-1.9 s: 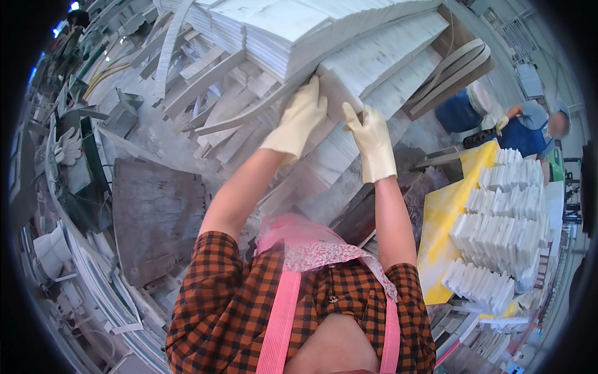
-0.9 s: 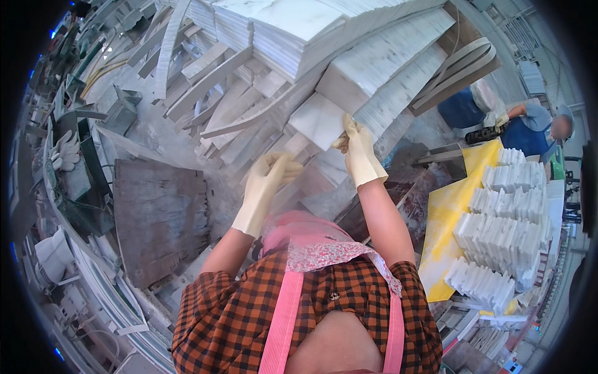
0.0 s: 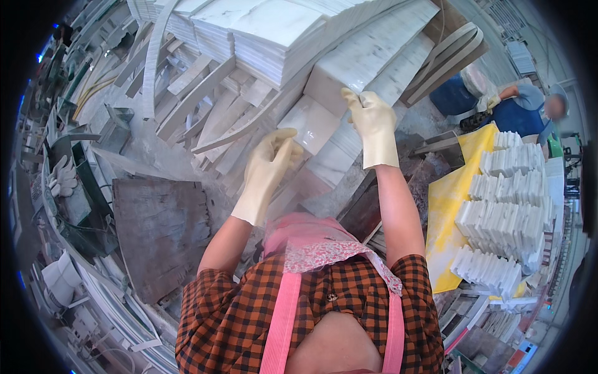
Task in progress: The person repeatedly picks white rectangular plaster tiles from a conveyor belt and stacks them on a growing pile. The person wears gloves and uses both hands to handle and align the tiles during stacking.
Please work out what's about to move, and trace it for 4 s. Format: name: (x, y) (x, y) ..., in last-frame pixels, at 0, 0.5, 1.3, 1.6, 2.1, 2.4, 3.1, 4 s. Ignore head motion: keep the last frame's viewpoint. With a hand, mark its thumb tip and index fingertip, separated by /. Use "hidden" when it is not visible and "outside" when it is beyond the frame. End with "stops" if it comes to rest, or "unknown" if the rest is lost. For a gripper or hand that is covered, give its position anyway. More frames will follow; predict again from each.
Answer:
white square tile: (310, 124) (308, 124) (295, 118) (301, 125) (300, 129) (300, 131) (298, 136) (298, 130)
small flat grey spacer strip: hidden (287, 156) (263, 171) (277, 175) (273, 171) (271, 168) (266, 164) hidden
left hand: (290, 140)/(290, 132) (265, 165)/(270, 164) (242, 167)/(259, 154) (277, 181)/(283, 157) (313, 155)/(317, 129) (278, 166)/(272, 142) (258, 189)/(255, 174) (288, 130)/(286, 138)
right hand: (342, 92)/(354, 102) (336, 117)/(346, 114) (295, 146)/(299, 117) (307, 149)/(302, 122) (296, 145)/(282, 117) (296, 132)/(286, 113) (310, 122)/(298, 108) (305, 121)/(296, 110)

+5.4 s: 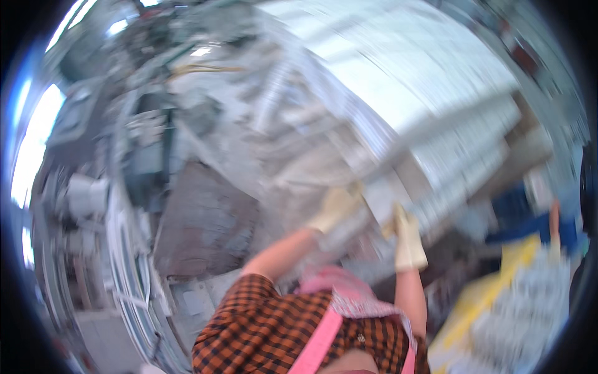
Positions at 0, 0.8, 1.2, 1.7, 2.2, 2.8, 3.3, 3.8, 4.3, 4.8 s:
white square tile: (385, 196) (384, 192) (388, 194) (393, 198) (384, 192) (373, 185) stops
white square tile: (413, 178) (413, 178) (413, 178) (413, 178) (402, 167) (434, 169) (441, 163) (445, 167) (444, 171) (449, 171)
left hand: (364, 191)/(356, 190) (334, 226)/(338, 262) (393, 204)/(399, 179) (385, 194)/(393, 171) (393, 159)/(385, 140) (427, 162)/(417, 144) (439, 155)/(430, 133) (445, 157)/(432, 139) (444, 158)/(435, 142) (448, 158)/(438, 143)
right hand: (395, 203)/(388, 221) (396, 199)/(391, 212) (396, 197)/(389, 203) (425, 191)/(422, 205) (407, 177)/(406, 195) (423, 190)/(421, 193) (429, 182)/(428, 196) (432, 183)/(428, 191) (431, 185)/(436, 183) (437, 180)/(430, 195)

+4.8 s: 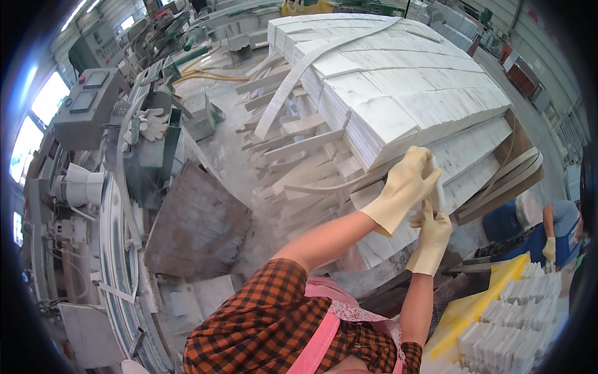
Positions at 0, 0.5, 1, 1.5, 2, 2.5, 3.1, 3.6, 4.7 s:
white square tile: (436, 185) (427, 186) (412, 164) (437, 238) (381, 228) (380, 209) (381, 210) (381, 213) (379, 207)
left hand: (436, 173)/(427, 159) (427, 170)/(419, 158) (389, 158)/(390, 126) (399, 172)/(406, 162) (407, 177)/(420, 170) (342, 208)/(341, 191) (356, 206)/(360, 196) (347, 212)/(349, 209) (360, 224)/(366, 198)
right hand: (425, 195)/(419, 210) (421, 194)/(419, 204) (429, 195)/(425, 191) (446, 243)/(439, 220) (395, 229)/(388, 236) (394, 210)/(386, 228) (394, 212)/(390, 227) (399, 212)/(390, 228) (398, 218)/(403, 220)

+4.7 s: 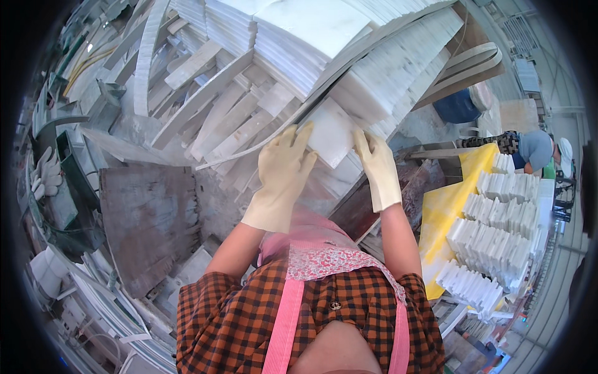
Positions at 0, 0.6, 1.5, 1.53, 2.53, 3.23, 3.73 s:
left hand: (311, 156)/(309, 124) (309, 152)/(292, 115) (312, 162)/(280, 120) (312, 163)/(280, 120) (298, 171)/(284, 132) (307, 149)/(286, 111) (303, 138)/(286, 100)
right hand: (354, 134)/(359, 131) (321, 149)/(354, 136) (368, 135)/(373, 129) (386, 131)/(384, 126) (417, 185)/(408, 171) (407, 262)/(399, 252) (401, 285)/(394, 276)

